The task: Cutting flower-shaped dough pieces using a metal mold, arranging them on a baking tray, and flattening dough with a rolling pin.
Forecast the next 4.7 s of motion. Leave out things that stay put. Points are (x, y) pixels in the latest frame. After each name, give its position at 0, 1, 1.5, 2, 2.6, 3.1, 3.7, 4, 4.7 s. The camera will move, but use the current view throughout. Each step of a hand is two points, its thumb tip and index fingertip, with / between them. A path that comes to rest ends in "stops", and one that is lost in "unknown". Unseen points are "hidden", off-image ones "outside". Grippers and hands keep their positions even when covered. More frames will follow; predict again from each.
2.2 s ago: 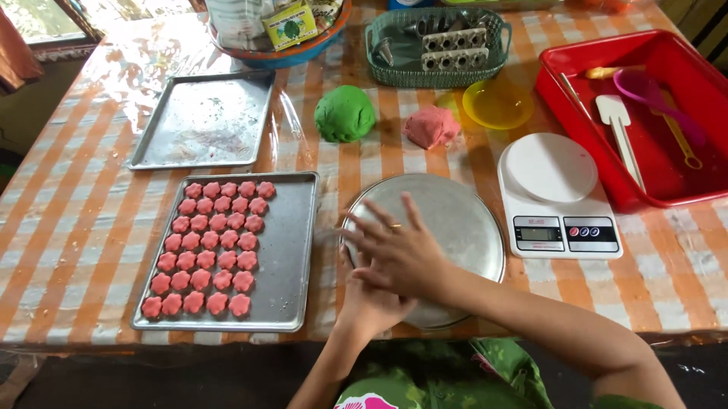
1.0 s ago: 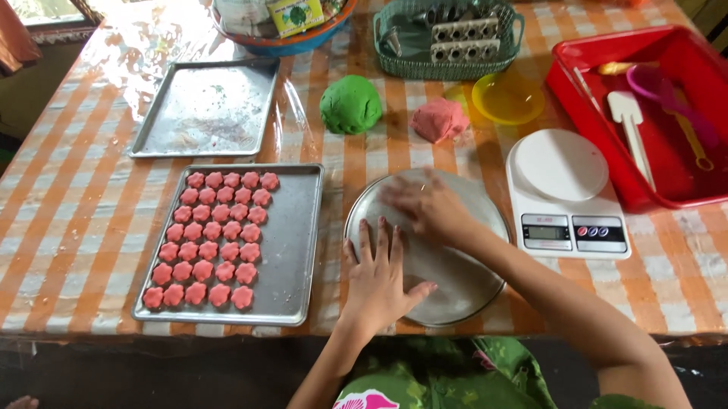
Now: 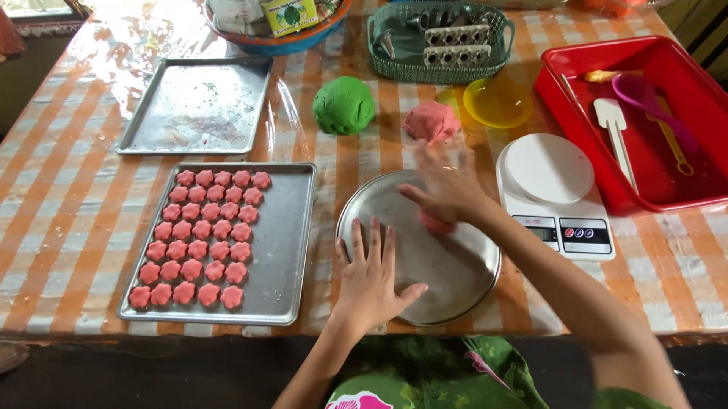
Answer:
small pink dough ball: (438, 222) (428, 237) (428, 225) (429, 214) (410, 240) (426, 201) (429, 211) (430, 217) (427, 223)
right hand: (398, 191)/(414, 152) (356, 281)/(340, 237) (346, 231)/(348, 209) (383, 196)/(374, 160) (398, 231)/(384, 219) (415, 194)/(406, 191) (351, 263)/(334, 215) (416, 221)/(405, 166) (373, 204)/(369, 171)

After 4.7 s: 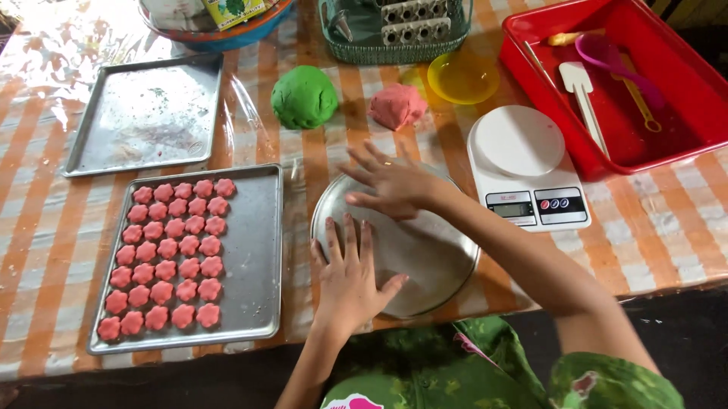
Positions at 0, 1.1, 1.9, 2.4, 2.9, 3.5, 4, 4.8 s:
small pink dough ball: (403, 212) (405, 205) (399, 196) (395, 201) (388, 206) (384, 206) (391, 217) (414, 213)
right hand: (343, 201)/(336, 166) (387, 195)/(379, 160) (397, 138)/(382, 180) (402, 215)/(391, 186) (400, 234)/(372, 214) (375, 213)/(371, 197) (353, 182)/(344, 139) (411, 236)/(404, 204)

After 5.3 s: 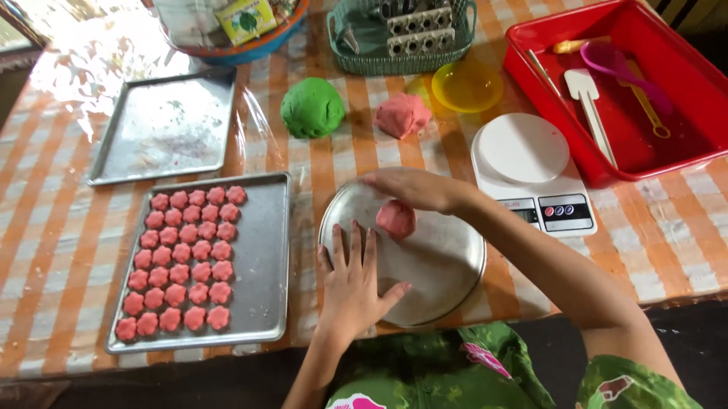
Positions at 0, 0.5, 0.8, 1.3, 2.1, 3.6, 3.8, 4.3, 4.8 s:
small pink dough ball: (396, 218) (407, 237) (411, 243) (418, 255) (405, 218) hidden (400, 206) (401, 238) (420, 251)
left hand: (411, 285)/(371, 232) (408, 285)/(369, 232) (409, 284)/(370, 231) (410, 289)/(371, 233) (410, 285)/(372, 233) (410, 287)/(371, 235) (411, 286)/(371, 235) (413, 263)/(386, 203) (401, 221)/(425, 226)
right hand: (360, 175)/(352, 182) (369, 199)/(384, 234) (373, 241)/(378, 235) (415, 248)/(410, 244) (400, 198)/(366, 178) (355, 246)/(357, 202) (387, 200)/(376, 192) (404, 205)/(381, 178) (422, 195)/(396, 177)

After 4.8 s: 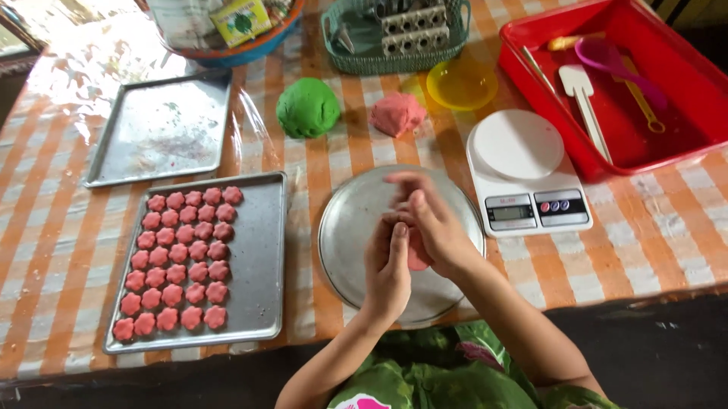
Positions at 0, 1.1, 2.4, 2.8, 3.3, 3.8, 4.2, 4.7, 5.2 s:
small pink dough ball: (416, 249) (414, 280) (400, 271) (398, 265) (420, 273) (409, 254) (430, 224) (416, 224) (406, 223)
left hand: (397, 219)/(420, 224) (404, 250)/(433, 218) (360, 215)/(403, 195) (358, 230)/(386, 241) (396, 276)/(427, 205) (385, 257)/(353, 171) (403, 263)/(362, 223) (396, 277)/(359, 222) (412, 280)/(357, 224)
right hand: (418, 193)/(392, 175) (423, 285)/(437, 248) (392, 250)/(428, 179) (432, 273)/(423, 204) (411, 282)/(404, 222) (403, 246)/(391, 234) (423, 211)/(402, 207) (370, 258)/(355, 220) (345, 256)/(330, 204)

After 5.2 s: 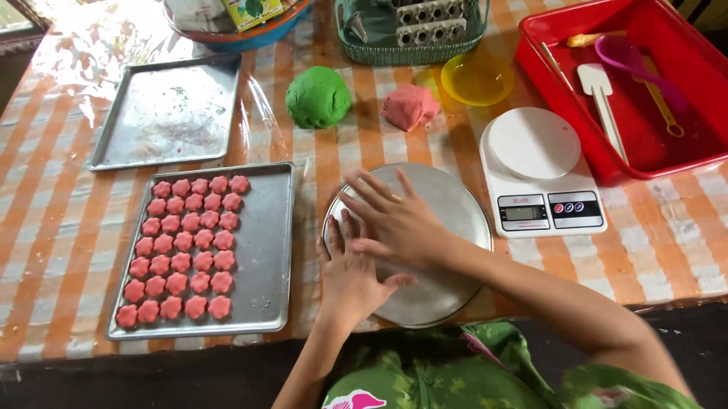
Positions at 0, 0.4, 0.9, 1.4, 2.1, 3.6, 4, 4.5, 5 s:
right hand: (351, 251)/(337, 196) (386, 226)/(355, 187) (384, 159)/(362, 187) (399, 246)/(393, 211) (394, 190)/(373, 166) (389, 221)/(378, 190) (361, 276)/(346, 236) (353, 255)/(334, 216) (346, 209)/(351, 179)

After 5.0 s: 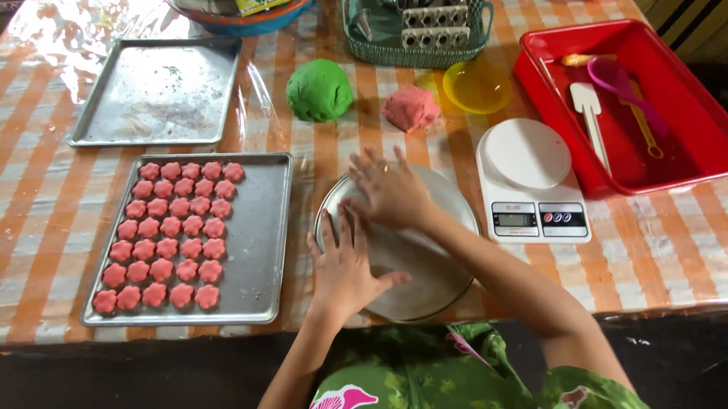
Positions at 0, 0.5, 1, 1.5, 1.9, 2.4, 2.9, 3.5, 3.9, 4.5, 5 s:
small pink dough ball: hidden (423, 197) (401, 209) (401, 210) (401, 210) (401, 210) (401, 210) (402, 207) (410, 217) (410, 212) (410, 207)
steel rolling pin: (554, 86) (554, 86) (554, 86) (554, 86) (580, 123) (613, 97) (504, 204) (463, 230) (463, 230) (468, 223) (460, 228)
left hand: (412, 280)/(357, 213) (411, 278)/(360, 213) (411, 277)/(359, 212) (410, 279)/(357, 211) (411, 280)/(357, 213) (409, 274)/(357, 212) (412, 270)/(401, 202) (413, 222)/(413, 201) (416, 227)/(421, 213) (450, 225)/(450, 157) (436, 213)/(420, 217)
right hand: (345, 204)/(350, 174) (402, 216)/(403, 186) (388, 210)/(387, 154) (553, 90)/(556, 56) (595, 141)/(580, 136) (606, 108)/(632, 104) (502, 241)/(490, 223) (448, 255)/(442, 240) (448, 254)/(441, 242) (452, 251)/(443, 234) (443, 260)/(442, 245)

